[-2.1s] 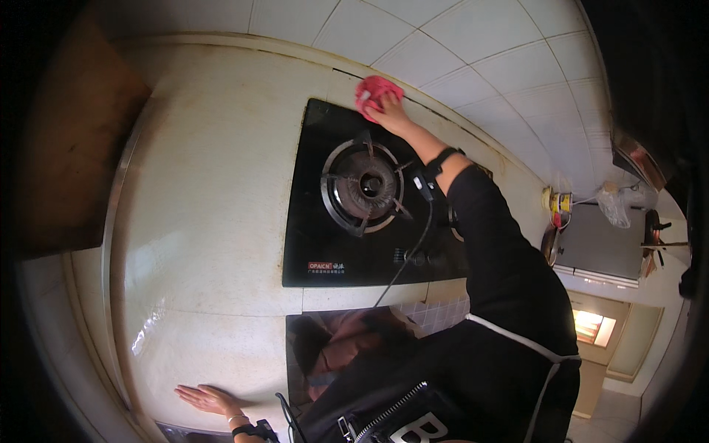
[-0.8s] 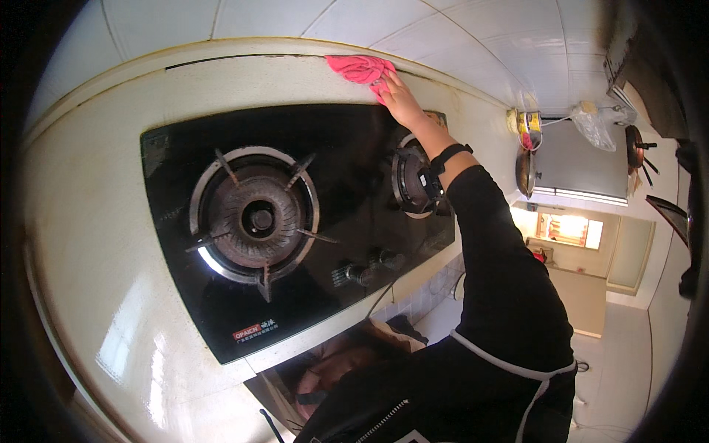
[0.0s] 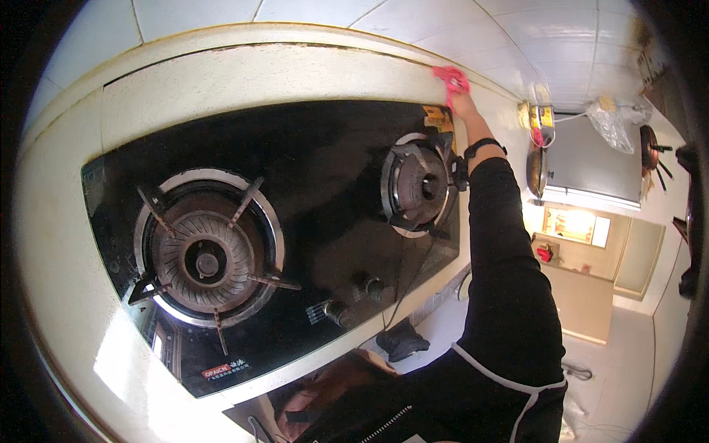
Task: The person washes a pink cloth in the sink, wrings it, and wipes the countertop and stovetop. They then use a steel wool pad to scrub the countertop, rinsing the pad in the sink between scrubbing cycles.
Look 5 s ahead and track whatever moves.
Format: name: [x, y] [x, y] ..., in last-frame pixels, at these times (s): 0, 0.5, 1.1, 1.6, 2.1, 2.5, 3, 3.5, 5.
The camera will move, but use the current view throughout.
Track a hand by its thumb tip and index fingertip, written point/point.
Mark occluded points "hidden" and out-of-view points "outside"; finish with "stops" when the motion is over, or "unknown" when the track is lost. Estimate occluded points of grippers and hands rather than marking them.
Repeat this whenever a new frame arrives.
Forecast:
pink cloth: [452, 82] [458, 93] [213, 62] [32, 269] [130, 418] [98, 396] outside outside outside
long metal strip: hidden hidden hidden hidden hidden hidden hidden [106, 419] [266, 51]
right hand: [447, 95]/[444, 94] [449, 91]/[444, 91] [209, 82]/[198, 64] [71, 285]/[55, 275] [158, 412]/[150, 417] [122, 393]/[112, 386] [202, 433]/[187, 433] [110, 421]/[102, 424] [318, 55]/[317, 51]

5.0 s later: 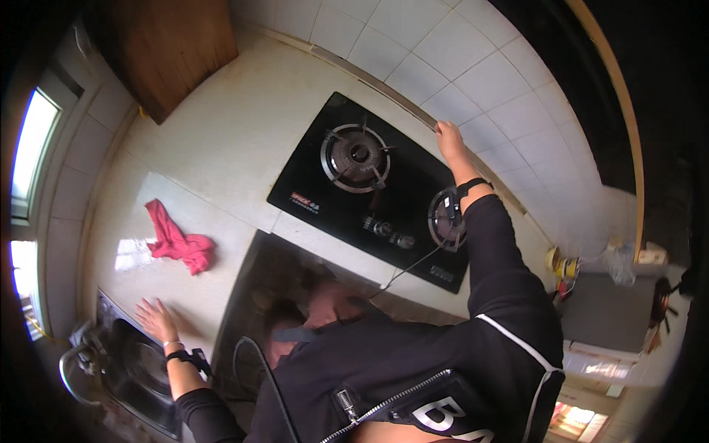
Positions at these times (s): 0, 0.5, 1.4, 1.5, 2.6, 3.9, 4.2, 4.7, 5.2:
long metal strip: [423, 117] [416, 127] [382, 109] [297, 72] stops
wooden cutting board: [166, 50] [166, 50] [166, 50] [166, 50] [172, 17] [181, 35] [183, 38] [176, 89] [318, 343]
left hand: [157, 301]/[141, 299] [167, 313]/[150, 312] [196, 307]/[157, 307] [197, 307]/[156, 307] [211, 314]/[162, 314] [211, 311]/[164, 310] [212, 313]/[163, 310] [207, 306]/[159, 303] [200, 299]/[154, 296]
right hand: [437, 132]/[437, 130] [431, 138]/[427, 137] [367, 93]/[362, 76] [350, 80]/[344, 60] unknown

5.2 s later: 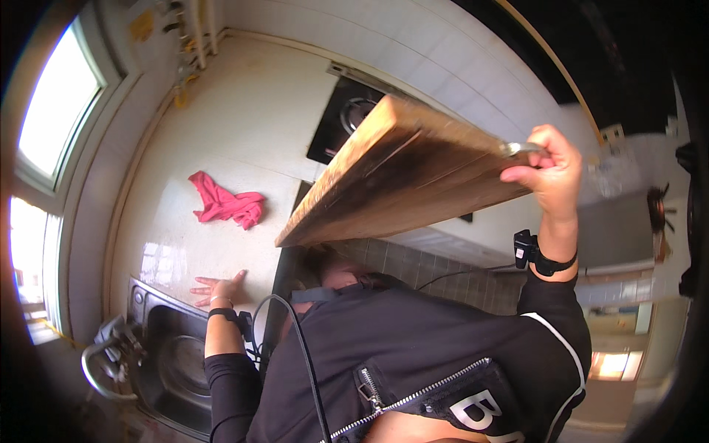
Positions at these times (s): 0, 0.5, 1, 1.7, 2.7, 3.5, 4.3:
wooden cutting board: [404, 177] [400, 268] [383, 262] [385, 245] [398, 248] hidden hidden
left hand: [244, 271]/[193, 280] [222, 300]/[226, 284] [230, 274]/[196, 284] [230, 282]/[183, 290] [248, 301]/[211, 289] [261, 267]/[210, 281] [213, 291]/[200, 290]
right hand: [496, 171]/[529, 161] [412, 269]/[423, 270] [399, 265]/[401, 264] [406, 248]/[407, 244] [414, 240]/[417, 231] [374, 238]/[371, 234] [264, 206]/[254, 206]

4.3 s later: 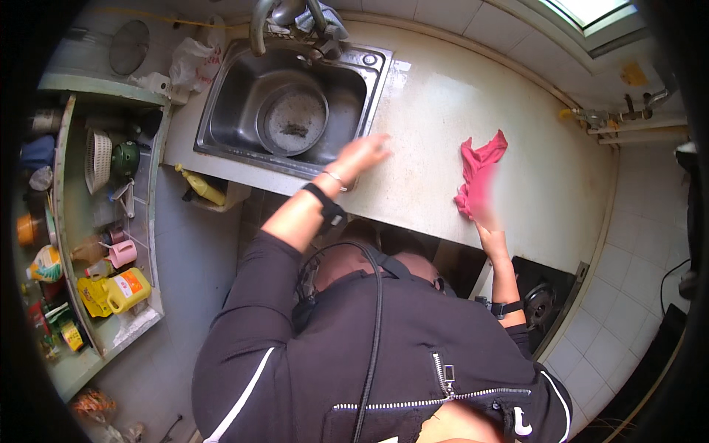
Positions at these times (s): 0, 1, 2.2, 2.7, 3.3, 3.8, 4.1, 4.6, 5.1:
steel wool pad: [295, 130] [300, 130] [557, 192] [591, 211] [569, 165] [594, 184] [575, 165] [601, 181] [587, 178]
left hand: [387, 154]/[386, 137] [306, 130]/[299, 130] [508, 160]/[507, 142] [485, 146]/[496, 123] stops
right hand: [477, 217]/[476, 206] [466, 234]/[465, 228] [549, 193]/[561, 186] [582, 205]/[589, 205] [571, 177]/[578, 169] [584, 181]/[592, 177] [571, 170]/[578, 162] [590, 180]/[599, 179] [577, 184]/[587, 181]

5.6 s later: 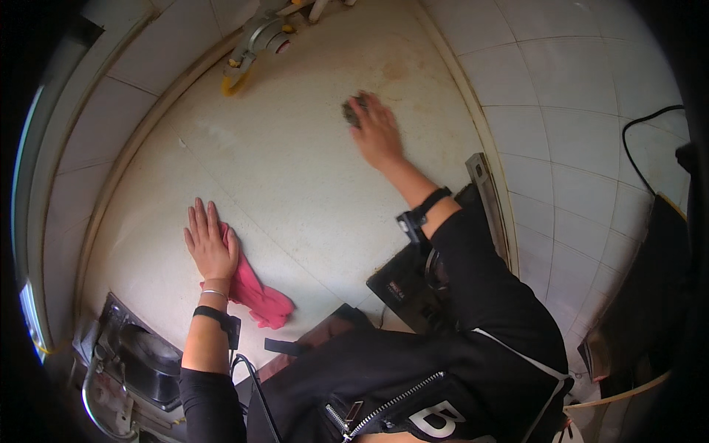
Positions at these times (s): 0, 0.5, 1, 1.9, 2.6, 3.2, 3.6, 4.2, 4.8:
steel wool pad: [354, 110] [410, 120] [449, 102] [406, 42] [404, 83] [360, 36] [379, 32] [301, 92] [308, 109]
right hand: [367, 115]/[368, 89] [398, 131]/[409, 110] [438, 101]/[454, 91] [389, 56]/[399, 41] [387, 88]/[401, 66] [349, 48]/[360, 28] [366, 40]/[380, 23] [303, 106]/[303, 83] [308, 127]/[302, 100]

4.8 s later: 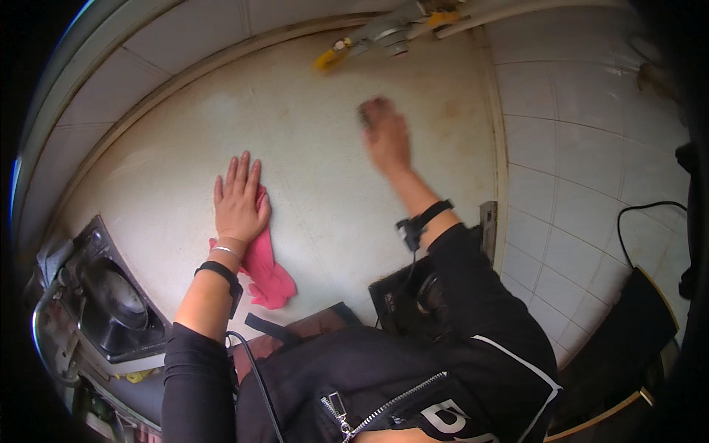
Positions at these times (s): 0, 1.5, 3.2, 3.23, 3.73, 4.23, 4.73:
steel wool pad: [371, 112] [278, 66] [274, 58] [278, 66] [295, 80] [304, 135] [446, 165]
right hand: [364, 127]/[368, 102] [273, 94]/[277, 63] [283, 65]/[277, 60] [286, 69]/[280, 64] [292, 68]/[289, 63] [318, 144]/[308, 133] [449, 158]/[452, 154]

